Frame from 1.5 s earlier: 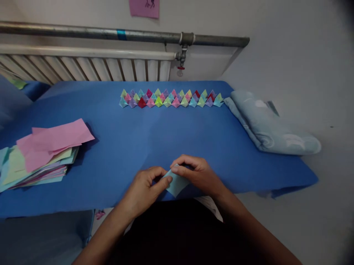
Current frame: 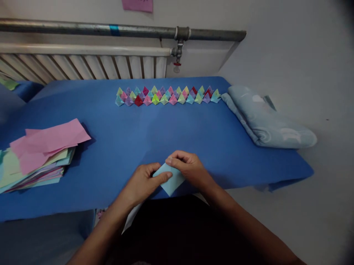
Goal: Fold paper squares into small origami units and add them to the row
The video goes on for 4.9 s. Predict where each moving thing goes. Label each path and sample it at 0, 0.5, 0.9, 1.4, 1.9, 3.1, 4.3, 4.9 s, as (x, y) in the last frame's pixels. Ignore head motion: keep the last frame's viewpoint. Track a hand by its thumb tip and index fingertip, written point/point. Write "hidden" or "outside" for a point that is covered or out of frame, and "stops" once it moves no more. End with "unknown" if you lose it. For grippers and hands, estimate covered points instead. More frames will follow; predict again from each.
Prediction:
light blue folded origami paper: (169, 178) (165, 166) stops
left hand: (171, 172)/(167, 179) (165, 162)/(159, 171) (160, 165)/(153, 173) (165, 168)/(167, 165) (168, 169)/(167, 160) (162, 184)/(164, 166) (164, 176)/(164, 163) (163, 174)/(164, 164)
right hand: (167, 159)/(168, 165) (169, 161)/(167, 155) (170, 162)/(163, 159) (173, 160)/(167, 158) (173, 170)/(169, 168) (172, 182)/(164, 173) (175, 172)/(171, 163) (174, 168)/(168, 163)

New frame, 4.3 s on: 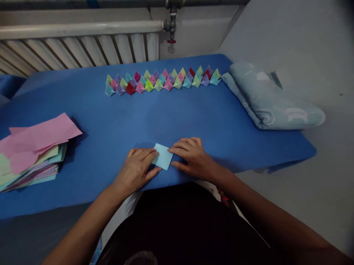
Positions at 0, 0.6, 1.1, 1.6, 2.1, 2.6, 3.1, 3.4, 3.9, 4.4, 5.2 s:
left hand: (160, 166)/(160, 153) (159, 165)/(160, 154) (154, 160)/(156, 155) (150, 158)/(152, 156) (150, 154)/(150, 157) (149, 154)/(150, 157) (150, 154)/(150, 158) (149, 154)/(150, 158) (150, 156)/(159, 150) (151, 159)/(165, 152) (148, 165)/(155, 154)
right hand: (172, 162)/(168, 152) (171, 157)/(165, 153) (172, 151)/(167, 152) (171, 147)/(169, 151) (169, 146)/(171, 149) (168, 145)/(172, 149) (170, 146)/(172, 149) (170, 146)/(172, 149) (171, 146)/(174, 148) (176, 151)/(169, 148) (171, 163)/(165, 152)

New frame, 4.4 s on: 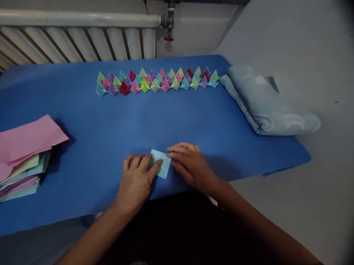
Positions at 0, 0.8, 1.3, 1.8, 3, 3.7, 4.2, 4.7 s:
left hand: (146, 168)/(162, 160) (143, 176)/(151, 163) (154, 172)/(154, 164) (150, 169)/(153, 165) (146, 170)/(149, 168) (147, 164)/(147, 167) stops
right hand: (174, 160)/(166, 156) (168, 173)/(161, 160) (168, 172)/(161, 160) (162, 166)/(157, 164) (160, 162)/(156, 163) (157, 159)/(157, 163) (157, 159)/(157, 162) (157, 160)/(155, 159)

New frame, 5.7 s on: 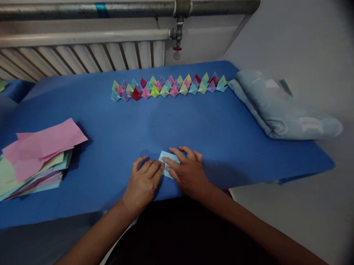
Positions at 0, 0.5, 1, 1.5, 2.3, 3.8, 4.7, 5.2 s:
light blue folded origami paper: (169, 163) (170, 166) (169, 166) (171, 154) (171, 158) (169, 165) stops
left hand: (158, 171)/(165, 165) (163, 162)/(163, 165) (162, 162)/(162, 158) (170, 157)/(160, 160) (164, 156)/(160, 161) (160, 166)/(160, 169) (160, 165)/(158, 169) (160, 165)/(157, 168)
right hand: (168, 166)/(163, 159) (181, 151)/(175, 144) (193, 153)/(187, 147) (176, 158)/(170, 159) (172, 158)/(171, 163) (179, 166)/(181, 170) stops

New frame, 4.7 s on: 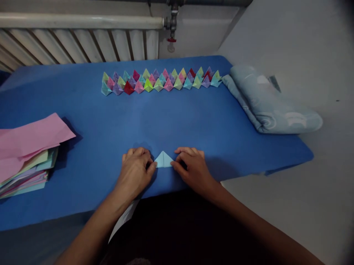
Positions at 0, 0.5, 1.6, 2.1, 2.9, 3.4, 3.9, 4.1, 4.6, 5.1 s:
left hand: (154, 161)/(152, 165) (154, 161)/(151, 164) (156, 172)/(164, 165) (142, 181)/(155, 169) (160, 177)/(166, 167) (155, 180)/(164, 169) (142, 183)/(152, 170) (146, 177)/(154, 167) (157, 177)/(164, 169) (157, 174)/(161, 167)
right hand: (174, 160)/(177, 165) (173, 160)/(177, 165) (168, 172)/(159, 161) (165, 176)/(160, 160) (182, 180)/(175, 165) (169, 186)/(161, 167) (169, 186)/(162, 170) (167, 186)/(161, 170) (175, 168)/(170, 157) (176, 172)/(167, 166)

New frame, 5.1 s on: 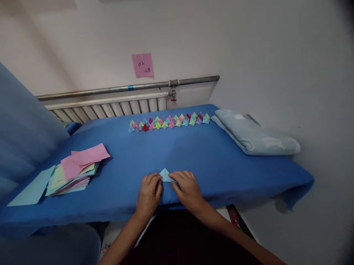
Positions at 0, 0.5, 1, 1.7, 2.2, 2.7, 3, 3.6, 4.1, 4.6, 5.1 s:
light blue folded origami paper: (165, 176) (165, 178) (166, 178) (168, 180) (168, 183) (169, 184) (168, 183) (169, 181) (172, 183) (174, 181) (173, 175)
left hand: (159, 181)/(162, 176) (157, 179)/(160, 175) (160, 181)/(161, 179) (165, 182)/(163, 180) (166, 185)/(165, 181) (167, 186)/(165, 183) (167, 186)/(164, 182) (167, 183)/(163, 180) (169, 185)/(166, 183) (171, 185)/(167, 181) (177, 185)/(175, 179)
right hand: (173, 180)/(166, 175) (174, 180)/(169, 173) (173, 180)/(169, 176) (170, 180)/(169, 170) (173, 180)/(171, 174) (174, 180)/(171, 176) (174, 183)/(174, 172) (173, 185)/(175, 184) (177, 187)/(176, 183) (175, 182)/(176, 182) (179, 179)/(181, 183)

